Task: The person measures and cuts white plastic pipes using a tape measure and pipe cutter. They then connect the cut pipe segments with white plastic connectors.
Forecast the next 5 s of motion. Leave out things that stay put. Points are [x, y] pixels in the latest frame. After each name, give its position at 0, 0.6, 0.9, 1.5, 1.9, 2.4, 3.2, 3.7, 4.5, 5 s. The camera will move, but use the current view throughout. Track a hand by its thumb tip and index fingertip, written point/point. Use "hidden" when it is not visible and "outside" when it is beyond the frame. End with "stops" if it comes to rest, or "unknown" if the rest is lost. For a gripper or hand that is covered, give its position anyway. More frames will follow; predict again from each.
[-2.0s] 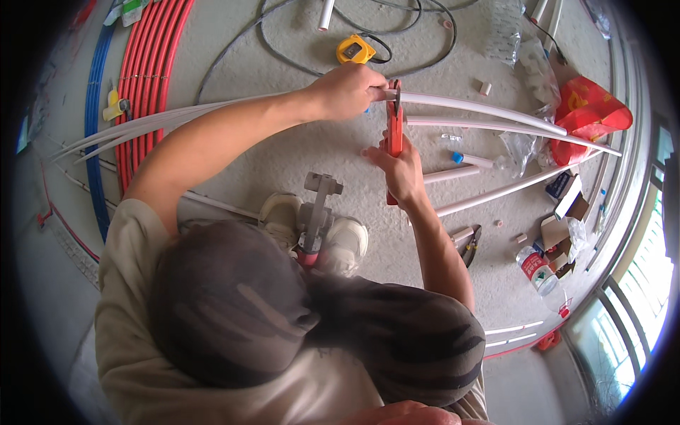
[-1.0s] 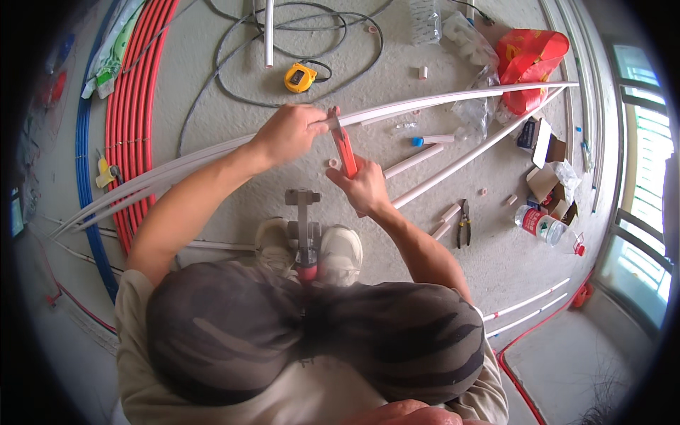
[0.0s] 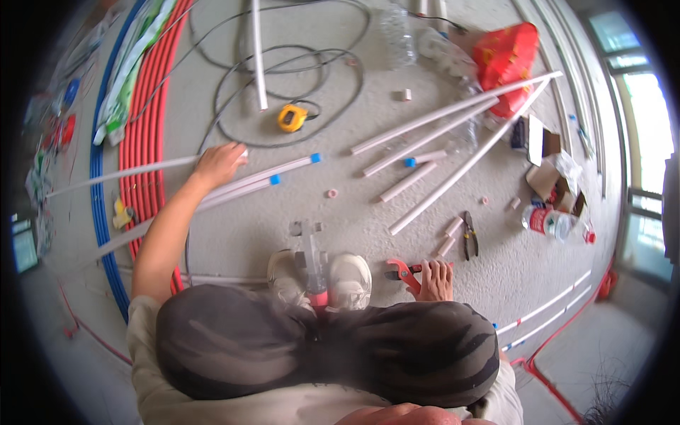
red pipe cutter: [409, 276] [427, 265] stops
yellow and teal tape measure: [292, 118] [292, 118] [292, 118] [292, 118] [292, 118] [292, 118] [295, 116] [338, 189] [349, 237] [347, 238]
short white pipe piece: [408, 182] [408, 182] [403, 185] [311, 166] [303, 163] [335, 197] [298, 110] [314, 150] [262, 118] [273, 123]
left hand: [244, 161]/[240, 154] [236, 163]/[239, 149] [250, 160]/[250, 142] [311, 166]/[326, 172] [297, 156]/[314, 170] [330, 196]/[343, 198] [307, 129]/[295, 107] [335, 179]/[331, 169] [259, 113]/[289, 116] [267, 116]/[305, 116]
right hand: [410, 288]/[424, 262] [425, 189]/[420, 182] [404, 184]/[397, 178] [458, 234]/[463, 227] [425, 267]/[433, 248] [333, 258]/[346, 181] [337, 219]/[350, 180] [318, 211]/[341, 159] [350, 216]/[342, 218] [344, 220]/[338, 222]

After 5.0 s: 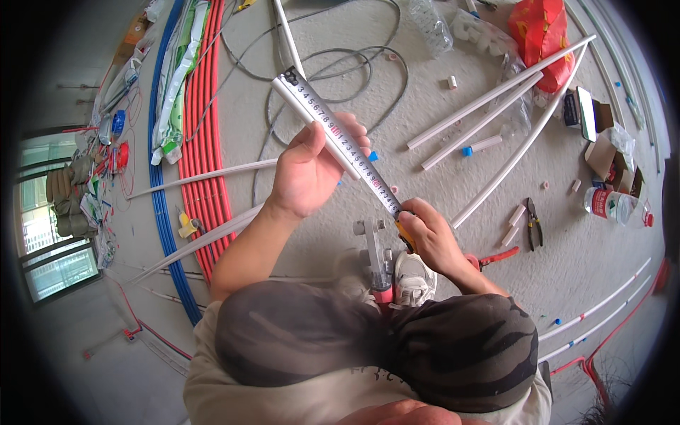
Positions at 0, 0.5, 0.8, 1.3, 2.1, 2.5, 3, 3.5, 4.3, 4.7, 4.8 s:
yellow and teal tape measure: [408, 233] [414, 224] [420, 240] [424, 249] [419, 226] [412, 204] [402, 218] [411, 202] [443, 172] [462, 179] [487, 171]
long white pipe: [210, 174] [210, 174] [210, 174] [210, 174] [238, 165] [298, 144] [274, 136] [311, 154] [470, 124] [310, 157] [314, 148]
short white pipe piece: [317, 129] [326, 116] [345, 122] [446, 151] [513, 226] stops
left hand: [312, 122]/[351, 117] [333, 131]/[338, 121] [348, 141]/[348, 133] [425, 169]/[434, 152] [329, 159]/[332, 147] [415, 147]/[422, 132] [358, 129]/[356, 120] [386, 159]/[380, 153] [453, 138]/[444, 137] [407, 164]/[408, 155] [365, 156]/[370, 150]
right hand: [404, 215]/[399, 217] [415, 209]/[408, 210] [421, 221]/[414, 225] [413, 240]/[406, 243] [424, 202]/[416, 202] [426, 182]/[421, 181] [411, 194]/[406, 196] [424, 183]/[418, 184] [466, 159]/[452, 150] [492, 160]/[485, 141] [516, 154]/[508, 139]

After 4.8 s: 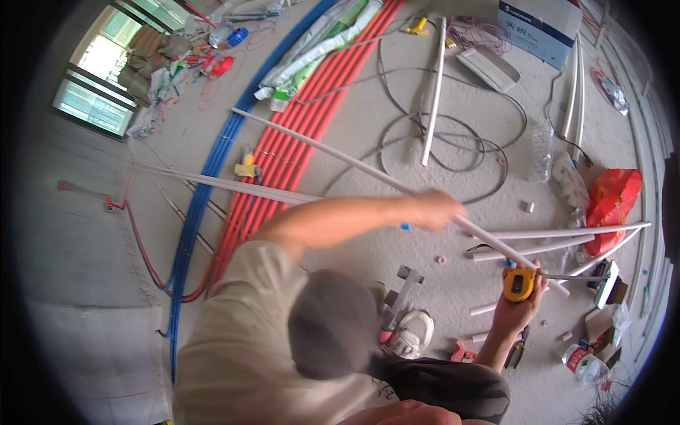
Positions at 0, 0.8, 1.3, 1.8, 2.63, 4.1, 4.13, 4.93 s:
yellow and teal tape measure: [518, 284] [515, 269] [518, 267] [555, 274] [528, 279] [487, 290] [488, 292] [491, 364]
long white pipe: [404, 188] [433, 236] [421, 232] [430, 234] [433, 239] [562, 225] [559, 222] [428, 201]
left hand: [439, 220]/[445, 218] [404, 243]/[401, 232] [376, 241]/[367, 240] [378, 241]/[366, 240] [393, 240]/[379, 244] [570, 222]/[545, 224] [572, 215]/[546, 217] [449, 221]/[435, 215]
right hand: [543, 283]/[544, 269] [530, 256]/[528, 240] [534, 257]/[532, 253] [567, 262]/[563, 258] [543, 263]/[534, 254] [503, 282]/[501, 264] [505, 285]/[505, 268] [478, 361]/[501, 354]

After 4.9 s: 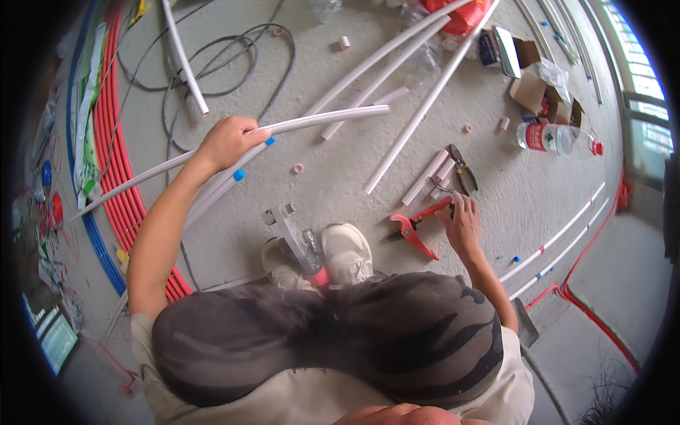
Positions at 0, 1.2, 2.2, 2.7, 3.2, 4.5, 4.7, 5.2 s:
red pipe cutter: [413, 227] [307, 172] [306, 151] [308, 147] [319, 151] [388, 224] stops
yellow and teal tape measure: [450, 210] [459, 223] stops
long white pipe: [218, 148] [220, 172] [222, 161] [223, 159] [220, 157] [130, 186] stops
short white pipe with red stripe: [331, 116] [359, 107] [355, 97] [354, 97] [360, 104] [386, 134] [386, 134] [391, 136]
left hand: [267, 135]/[254, 141] [295, 140]/[280, 144] [292, 126]/[292, 124] [292, 124]/[293, 123] [301, 125]/[294, 129] [185, 167]/[183, 158] [194, 166]/[188, 149] [231, 164]/[225, 149]
right hand: [438, 215]/[454, 192] [315, 198]/[316, 159] [308, 174]/[318, 165] [309, 171]/[319, 159] [317, 173]/[327, 171] [383, 247]/[392, 207] [386, 205]/[392, 185] [379, 145]/[376, 140]

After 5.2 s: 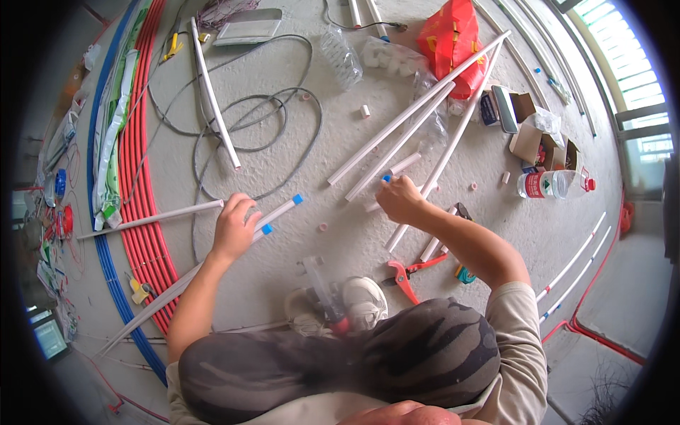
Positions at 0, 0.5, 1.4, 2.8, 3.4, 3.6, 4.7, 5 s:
medium-long white pipe: [415, 105] [415, 105] [434, 125] [433, 117] stops
medium white pipe: [401, 142] [401, 142] [418, 167] [413, 161] stops
short white pipe with red stripe: [404, 197] [291, 182] [264, 218] [228, 162] [191, 140] [192, 145] [265, 129] [282, 129]
clear plastic bag of fittings: [430, 113] [430, 113] [425, 93] [297, 154] [305, 168] [311, 167] [327, 147] [325, 155]
left hand: [258, 218]/[254, 203] [301, 205]/[301, 197] [274, 236]/[271, 232] [278, 159]/[257, 171] [258, 155]/[234, 164] [267, 158]/[241, 166] [284, 146]/[278, 145] [281, 145]/[279, 139]
right hand: [392, 205]/[390, 201] [361, 132]/[362, 111] [410, 110]/[423, 93] [348, 165]/[321, 170] [370, 147]/[344, 129] [384, 143]/[340, 137] [425, 142]/[422, 129] [420, 144]/[417, 138]

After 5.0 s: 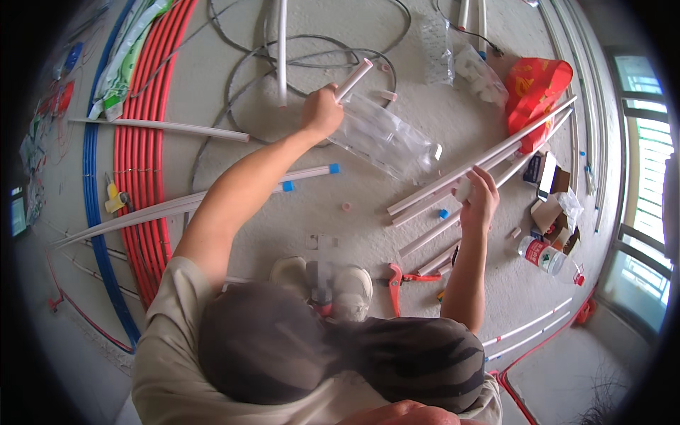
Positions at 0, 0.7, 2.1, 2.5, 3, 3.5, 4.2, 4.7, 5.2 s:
short white pipe with red stripe: [346, 87] [307, 101] [301, 177] [311, 196] [296, 219] [325, 368] [270, 248] [266, 244] [257, 237]
white plastic pipe connector: [464, 188] [451, 164] [377, 217] [377, 229] [375, 235] [369, 264] [367, 277] [423, 244] [425, 257]
left hand: [338, 102]/[338, 94] [311, 128]/[300, 119] [288, 161]/[295, 162] [322, 226]/[310, 215] [317, 222]/[323, 206] [309, 394]/[345, 357] [292, 252]/[282, 249] [282, 246]/[271, 246] [277, 243]/[268, 235]
right hand: [473, 174]/[472, 166] [454, 166]/[457, 158] [354, 210]/[355, 180] [360, 210]/[356, 195] [368, 194]/[355, 214] [353, 291]/[347, 253] [372, 259]/[351, 269] [423, 222]/[417, 227] [434, 236]/[421, 242]

